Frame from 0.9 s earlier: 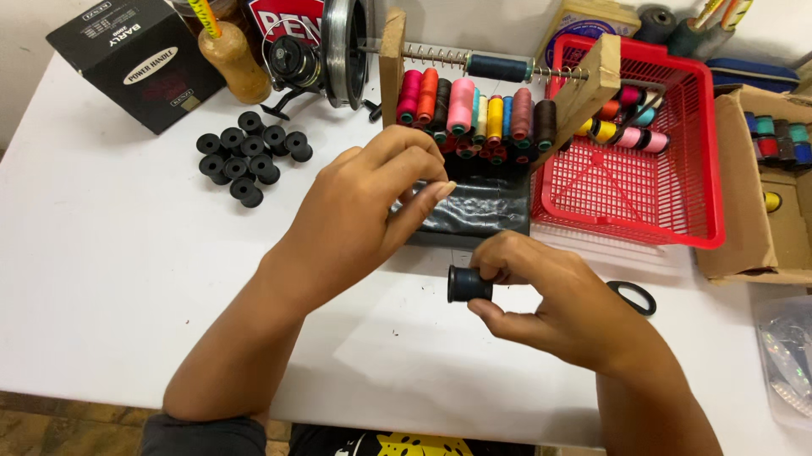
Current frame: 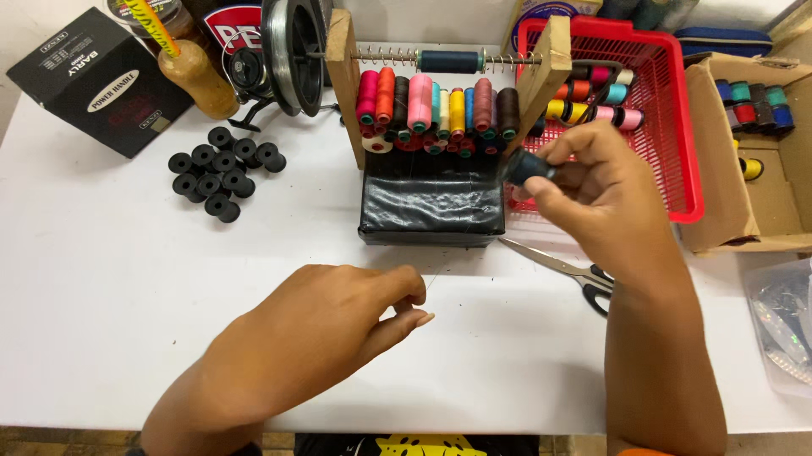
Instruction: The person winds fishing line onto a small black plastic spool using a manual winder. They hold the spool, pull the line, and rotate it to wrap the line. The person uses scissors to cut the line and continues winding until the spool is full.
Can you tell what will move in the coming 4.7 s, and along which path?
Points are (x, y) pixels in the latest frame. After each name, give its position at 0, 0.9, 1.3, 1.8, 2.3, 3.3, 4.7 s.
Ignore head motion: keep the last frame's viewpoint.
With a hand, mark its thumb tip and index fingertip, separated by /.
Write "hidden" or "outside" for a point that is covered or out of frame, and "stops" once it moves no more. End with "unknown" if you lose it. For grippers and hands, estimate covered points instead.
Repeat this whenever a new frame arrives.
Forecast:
small black plastic spool with dark blue thread: (528, 171) (514, 320) (559, 175) (435, 274) (505, 346) (426, 278) (460, 225)
left hand: (420, 316)/(407, 309) (434, 197)/(437, 195) (460, 335)/(456, 264) (385, 215)/(380, 209) (419, 191)/(408, 203) (372, 187)/(371, 191) (395, 258)/(390, 255)
right hand: (531, 185)/(557, 167) (527, 351)/(549, 316) (566, 192)/(598, 171) (439, 292)/(453, 273) (517, 377)/(541, 346) (433, 296)/(446, 277) (460, 243)/(475, 223)

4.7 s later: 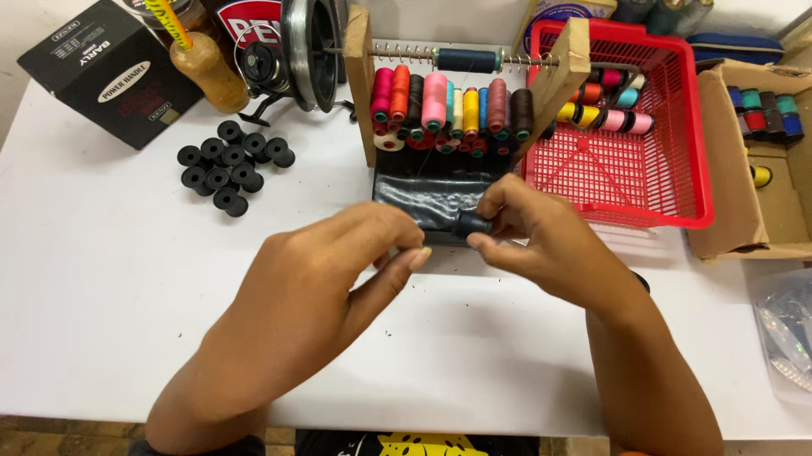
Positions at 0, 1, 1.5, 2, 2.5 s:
small black plastic spool with dark blue thread: (473, 225) (576, 194) (455, 246) (477, 328) (555, 186)
left hand: (415, 257)/(410, 254) (470, 296)/(463, 221) (410, 247)/(409, 240) (426, 180)/(426, 182) (457, 304)/(427, 295)
right hand: (473, 243)/(488, 224) (589, 211)/(621, 190) (458, 263)/(473, 247) (483, 353)/(508, 331) (561, 206)/(589, 183)

